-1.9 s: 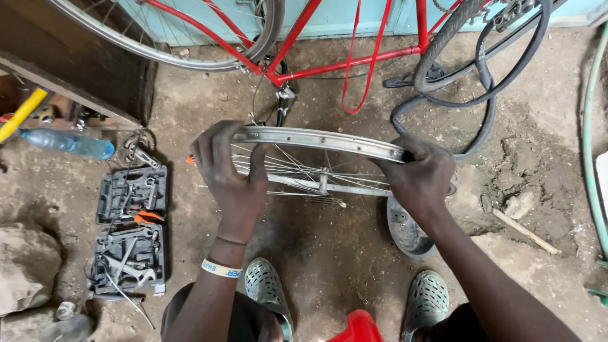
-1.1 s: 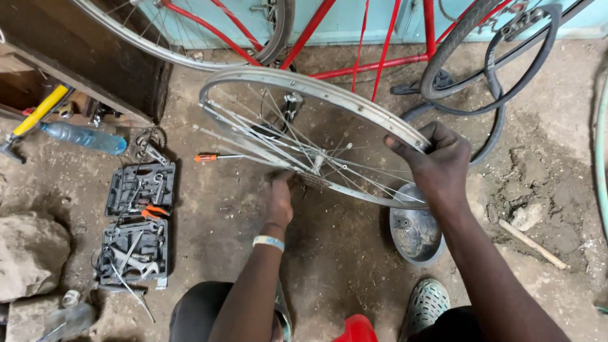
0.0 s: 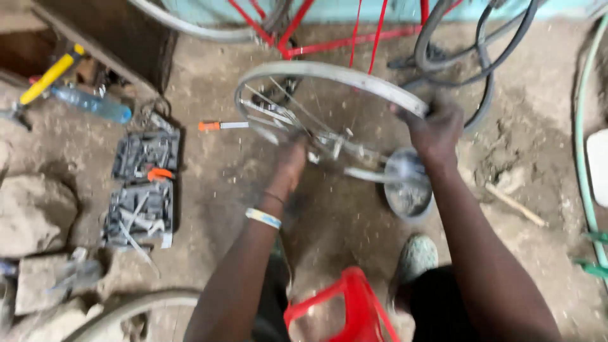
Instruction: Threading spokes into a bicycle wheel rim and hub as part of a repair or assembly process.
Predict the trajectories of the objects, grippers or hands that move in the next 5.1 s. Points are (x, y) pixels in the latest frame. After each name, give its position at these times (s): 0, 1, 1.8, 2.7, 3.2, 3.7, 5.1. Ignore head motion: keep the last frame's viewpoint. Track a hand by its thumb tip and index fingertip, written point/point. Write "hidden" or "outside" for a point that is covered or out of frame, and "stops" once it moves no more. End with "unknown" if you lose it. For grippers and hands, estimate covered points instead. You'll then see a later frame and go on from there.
silver bicycle wheel without tire: (334, 128) (305, 149) (298, 154) (315, 154) (310, 148) (295, 145) (282, 129)
bunch of metal spokes: (274, 123) (295, 145) (302, 151) (323, 153) (338, 147) (375, 137) (357, 118)
left hand: (304, 136)/(311, 137) (301, 137)/(315, 150) (308, 144)/(318, 142) (310, 170)/(310, 167) (303, 158)/(309, 171) (295, 154)/(301, 168) (189, 185)/(171, 179)
right hand: (390, 104)/(403, 101) (378, 125)/(393, 105) (312, 185)/(313, 164) (314, 176)/(314, 176) (329, 145)/(331, 155) (376, 122)/(386, 128) (344, 112)/(355, 123)

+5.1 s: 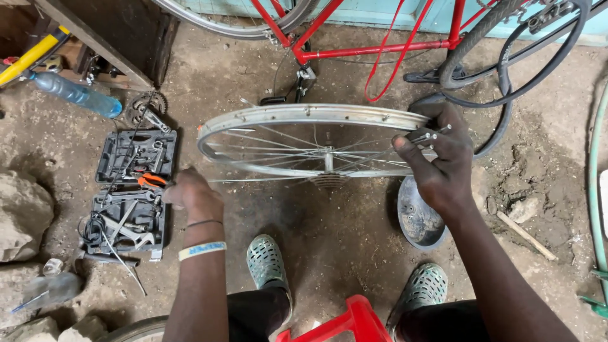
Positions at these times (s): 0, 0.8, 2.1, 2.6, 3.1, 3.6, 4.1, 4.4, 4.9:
silver bicycle wheel without tire: (323, 147) (320, 166) (323, 155) (321, 166) (311, 164) (313, 164) (314, 167) (318, 168) (326, 174)
bunch of metal spokes: (409, 144) (385, 143) (400, 137) (389, 146) (367, 136) (367, 136) (367, 136) (389, 146) (395, 155)
left hand: (208, 188)/(189, 181) (318, 158)/(303, 141) (290, 146)/(283, 148) (276, 131)/(262, 137) (254, 130)/(247, 142) (264, 132)/(252, 143) (245, 139)/(260, 137) (257, 140)/(270, 145) (284, 157)/(297, 164)
right hand: (395, 137)/(403, 149) (372, 135)/(389, 145) (325, 185)/(357, 163) (320, 196)/(356, 181) (304, 182)/(340, 173) (304, 182)/(339, 175) (306, 187)/(338, 174) (315, 196)/(348, 187) (321, 192)/(351, 183)

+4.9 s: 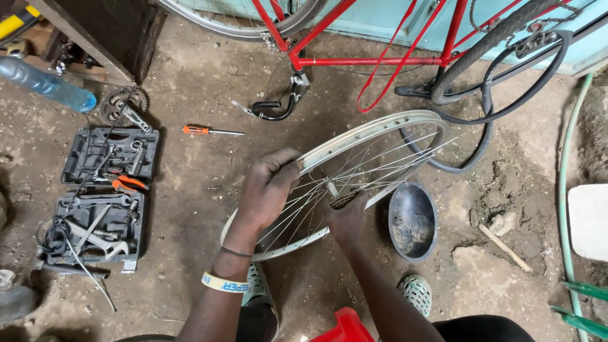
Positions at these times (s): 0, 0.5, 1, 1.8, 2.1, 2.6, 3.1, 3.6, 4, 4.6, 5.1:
silver bicycle wheel without tire: (333, 184) (331, 185) (339, 179) (360, 182) (369, 180) (373, 189) (334, 192) (296, 196) (284, 203) (310, 200) (316, 205)
bunch of metal spokes: (399, 167) (403, 185) (406, 179) (405, 192) (402, 195) (394, 214) hidden hidden hidden hidden hidden
left hand: (296, 166)/(309, 175) (291, 149)/(298, 159) (310, 145)/(317, 157) (326, 141)/(323, 159) (329, 142)/(328, 159) (363, 184)/(358, 178) (342, 187)/(332, 199) (315, 190)/(293, 205) (308, 197)/(293, 204) (329, 199)/(316, 205) (326, 198)/(314, 206)
right hand: (322, 202)/(352, 194) (317, 205)/(350, 205) (320, 195)/(352, 193) (403, 175)/(394, 183) (420, 184)/(418, 189) (371, 214)/(366, 212) (343, 224)/(335, 218) (327, 226)/(329, 230) (325, 233)/(331, 239) (334, 236)/(333, 223) (330, 238)/(329, 232)

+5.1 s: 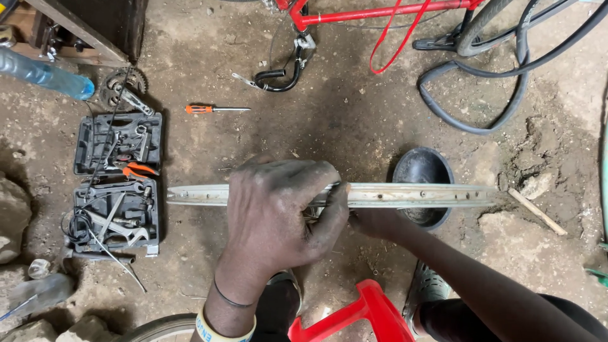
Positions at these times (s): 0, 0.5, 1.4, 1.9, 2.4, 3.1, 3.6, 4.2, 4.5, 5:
silver bicycle wheel without tire: (331, 196) (327, 199) (346, 193) (351, 186) (354, 183) (312, 175) (308, 176) (337, 159) (348, 153) (361, 149)
bunch of metal spokes: hidden hidden (356, 222) (382, 210) (400, 199) (372, 198) (384, 169) (390, 162) (394, 162) (401, 163)
left hand: (342, 187)/(329, 197) (348, 187)/(326, 203) (336, 176)/(321, 191) (287, 128)/(277, 169) (295, 119)/(280, 169) (327, 145)/(277, 124) (332, 150)/(273, 135) (314, 147)/(275, 141) (314, 150)/(273, 135) (350, 177)/(366, 167)
right hand: (347, 216)/(346, 210) (343, 228)/(342, 222) (351, 227)/(356, 224) (378, 212)/(378, 204) (375, 204)/(391, 201) (389, 200)/(391, 200) (420, 173)/(420, 160) (424, 169)/(421, 161) (426, 162)/(424, 157) (413, 163)/(421, 154)

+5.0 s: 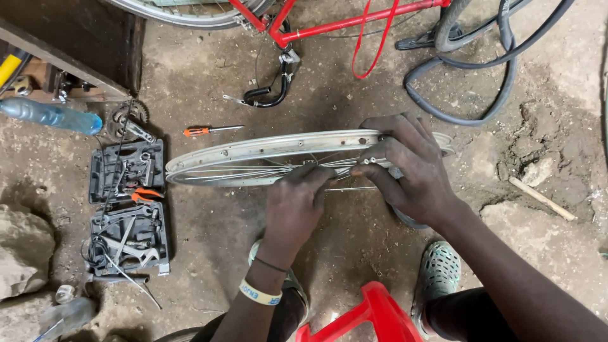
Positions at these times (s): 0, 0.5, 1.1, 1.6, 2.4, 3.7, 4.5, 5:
silver bicycle wheel without tire: (309, 160) (322, 148) (317, 155) (314, 154) (316, 155) (316, 162) (334, 164) (333, 166)
bunch of metal spokes: (347, 169) (376, 153) (371, 161) (374, 175) (367, 184) (351, 202) (343, 202) (345, 208)
single metal spoke: (318, 174) (281, 172) (288, 166) (285, 168) (290, 168) (271, 176) (272, 157) (273, 157)
left hand: (318, 184)/(332, 173) (292, 167)/(283, 168) (298, 160)/(294, 160) (294, 164)/(294, 157) (298, 163)/(296, 170) (286, 163)/(285, 176) (287, 149)/(294, 152) (286, 145)/(293, 150)
right hand: (357, 168)/(364, 159) (382, 148)/(391, 142) (380, 161)/(390, 165) (401, 165)/(414, 168) (381, 179)/(383, 183) (324, 208)/(332, 197) (344, 202)/(345, 203) (364, 213)/(376, 211)

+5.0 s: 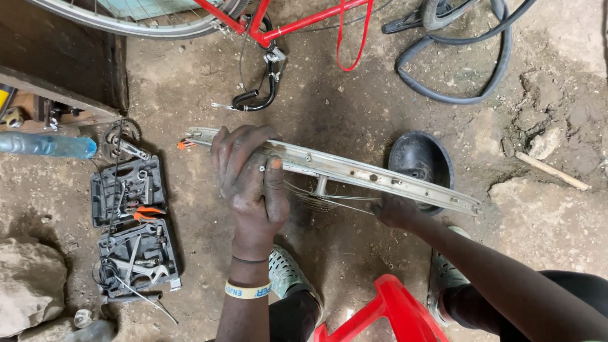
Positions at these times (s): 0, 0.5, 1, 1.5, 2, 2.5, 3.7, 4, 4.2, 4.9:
silver bicycle wheel without tire: (327, 171) (337, 180) (344, 168) (351, 167) (356, 167) (358, 171) (393, 153) (389, 156) (365, 158) (302, 190)
bunch of metal spokes: (351, 202) (369, 221) (373, 205) (379, 211) (420, 229) hidden (355, 199) (369, 213) (408, 204) (376, 238)
single metal spoke: (262, 169) (270, 172) (264, 166) (266, 169) (280, 172) (288, 180) (334, 177) (303, 181) (260, 184) (205, 221)
left hand: (273, 156)/(283, 158) (283, 160)/(292, 165) (279, 155)/(287, 166) (286, 159)/(288, 174) (302, 163)/(299, 180) (302, 169)/(303, 166) (354, 178)/(354, 176) (325, 179)/(327, 178) (286, 181)/(288, 182) (233, 216)/(237, 213)
right hand: (371, 206)/(384, 202) (361, 215)/(372, 209) (375, 213)/(361, 191) (352, 219)/(352, 209) (347, 218)/(348, 213) (381, 259)/(348, 215) (324, 237)/(323, 221) (352, 221)/(356, 217) (381, 208)/(380, 220) (349, 232)/(337, 225)

